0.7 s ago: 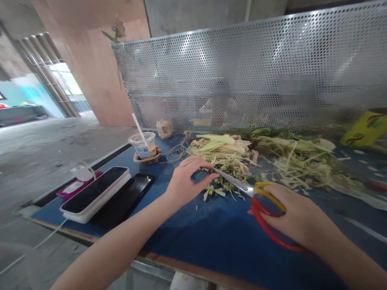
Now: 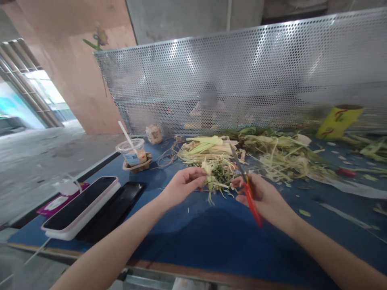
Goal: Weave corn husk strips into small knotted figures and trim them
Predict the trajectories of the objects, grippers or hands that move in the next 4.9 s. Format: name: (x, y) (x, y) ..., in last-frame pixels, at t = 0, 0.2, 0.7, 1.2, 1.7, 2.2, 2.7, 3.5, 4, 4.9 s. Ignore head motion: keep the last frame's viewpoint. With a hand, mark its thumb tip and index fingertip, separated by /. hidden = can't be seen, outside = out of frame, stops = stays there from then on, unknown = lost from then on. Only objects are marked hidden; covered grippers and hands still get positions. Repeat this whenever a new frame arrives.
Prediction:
red and yellow handled scissors: (247, 184) (243, 184) (240, 184) (239, 191) (247, 186) (241, 190) (242, 192) (243, 194) (242, 196) (241, 197)
small knotted corn husk figure: (212, 182) (219, 183) (224, 192) (225, 197) (213, 191) (206, 187) (208, 189) (207, 192) (212, 197) (210, 198)
left hand: (206, 178)/(209, 177) (215, 182)/(215, 182) (219, 193)/(219, 192) (219, 193)/(219, 190) (212, 184)/(215, 184) (204, 177)/(204, 179) (206, 181)/(207, 181) (209, 183)/(209, 184) (211, 185)/(212, 185) (212, 184)/(212, 187)
right hand: (233, 196)/(239, 185) (228, 195)/(235, 186) (226, 197)/(235, 190) (229, 204)/(234, 195) (238, 196)/(248, 192) (244, 199)/(245, 187) (244, 198)/(247, 188) (246, 200)/(246, 188) (244, 203)/(245, 191) (242, 204)/(245, 194)

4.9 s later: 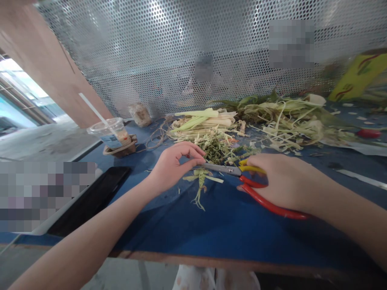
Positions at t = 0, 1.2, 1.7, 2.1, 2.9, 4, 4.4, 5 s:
red and yellow handled scissors: (240, 172) (246, 162) (244, 165) (247, 170) (240, 179) (243, 172) (241, 172) (248, 166)
small knotted corn husk figure: (201, 176) (204, 187) (203, 189) (198, 179) (203, 179) stops
left hand: (203, 160)/(203, 163) (207, 179)/(213, 177) (210, 178)/(208, 184) (195, 167)/(197, 171) (204, 169)/(205, 171) (194, 148)/(195, 150) (291, 112)/(291, 115) (220, 127)/(214, 119)
right hand: (241, 180)/(245, 168) (251, 170)/(261, 171) (246, 172)/(259, 174) (248, 176)/(258, 170) (240, 187)/(254, 184) (243, 181)/(261, 183) (243, 184)/(256, 181) (247, 173)/(260, 173)

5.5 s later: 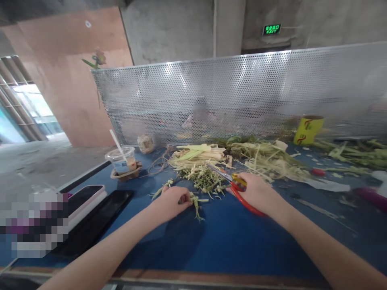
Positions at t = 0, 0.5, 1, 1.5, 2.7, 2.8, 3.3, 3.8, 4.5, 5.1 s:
red and yellow handled scissors: (232, 180) (235, 178) (240, 176) (235, 180) (225, 185) (224, 188) (226, 189) (228, 187) (231, 183) (232, 180)
small knotted corn husk figure: (195, 201) (212, 205) (220, 205) (217, 208) (208, 197) (207, 200) (209, 200) (210, 198) (211, 192) (208, 186)
left hand: (191, 201)/(187, 204) (204, 206)/(204, 205) (216, 205)/(220, 196) (215, 203)/(215, 201) (212, 191)/(208, 197) (211, 191)/(207, 197) (209, 190)/(205, 200) (209, 190)/(205, 200) (211, 195)/(208, 190) (205, 192)/(201, 177)
right hand: (229, 188)/(238, 188) (221, 195)/(227, 188) (224, 194)/(228, 188) (219, 198)/(224, 189) (207, 204)/(218, 192) (206, 206)/(218, 193) (210, 201)/(218, 193) (210, 198)/(220, 191) (213, 192)/(219, 187) (213, 192)/(222, 187)

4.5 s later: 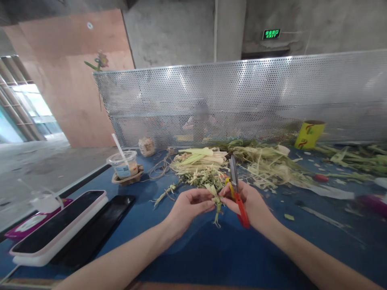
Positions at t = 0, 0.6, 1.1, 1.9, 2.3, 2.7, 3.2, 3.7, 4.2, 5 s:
red and yellow handled scissors: (236, 191) (237, 187) (232, 181) (250, 183) (278, 164) (290, 163) (288, 168) (293, 166) (279, 173) (258, 185)
small knotted corn husk figure: (216, 200) (213, 193) (202, 185) (219, 166) (247, 144) (262, 148) (260, 150) (263, 150) (247, 159) (219, 159)
left hand: (217, 203)/(213, 197) (211, 200)/(205, 183) (202, 189)/(203, 189) (214, 170)/(219, 165) (242, 146)/(247, 144) (258, 149)/(261, 147) (254, 153)/(257, 150) (257, 151)/(261, 150) (243, 159)/(244, 156) (216, 160)/(214, 161)
right hand: (218, 200)/(225, 194) (219, 199)/(227, 195) (223, 190)/(228, 191) (239, 190)/(253, 195) (268, 166)/(280, 181) (282, 158)/(289, 178) (281, 163)/(290, 184) (282, 163)/(294, 179) unknown

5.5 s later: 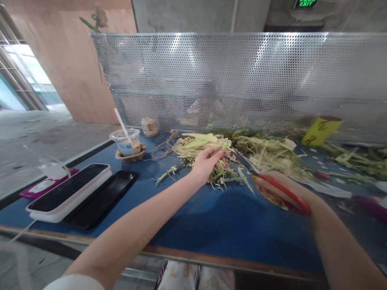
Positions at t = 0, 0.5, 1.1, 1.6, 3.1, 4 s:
red and yellow handled scissors: (258, 175) (259, 175) (291, 166) (261, 179) (258, 175) (282, 160)
small knotted corn husk figure: (226, 148) (227, 146) (251, 132) (220, 153) (237, 158) (261, 143)
left hand: (226, 151)/(224, 152) (226, 151)/(224, 151) (251, 136)/(251, 135) (216, 156)/(218, 155) (229, 158)/(236, 158) (254, 143)/(257, 146)
right hand: (250, 181)/(261, 189) (254, 176)/(264, 189) (276, 168)/(271, 171) (261, 183)/(263, 199) (253, 177)/(256, 192) (272, 156)/(273, 172)

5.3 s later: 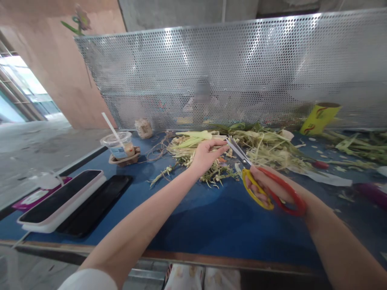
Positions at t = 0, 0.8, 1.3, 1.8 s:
red and yellow handled scissors: (252, 168) (256, 162) (276, 156) (264, 168)
small knotted corn husk figure: (230, 147) (233, 146) (228, 147) (188, 158)
left hand: (229, 148)/(228, 145) (231, 149)/(231, 145) (225, 145)/(225, 139) (187, 155)/(189, 152)
right hand: (247, 167)/(251, 187) (255, 158)/(254, 181) (269, 162)/(275, 165) (258, 167)/(268, 176)

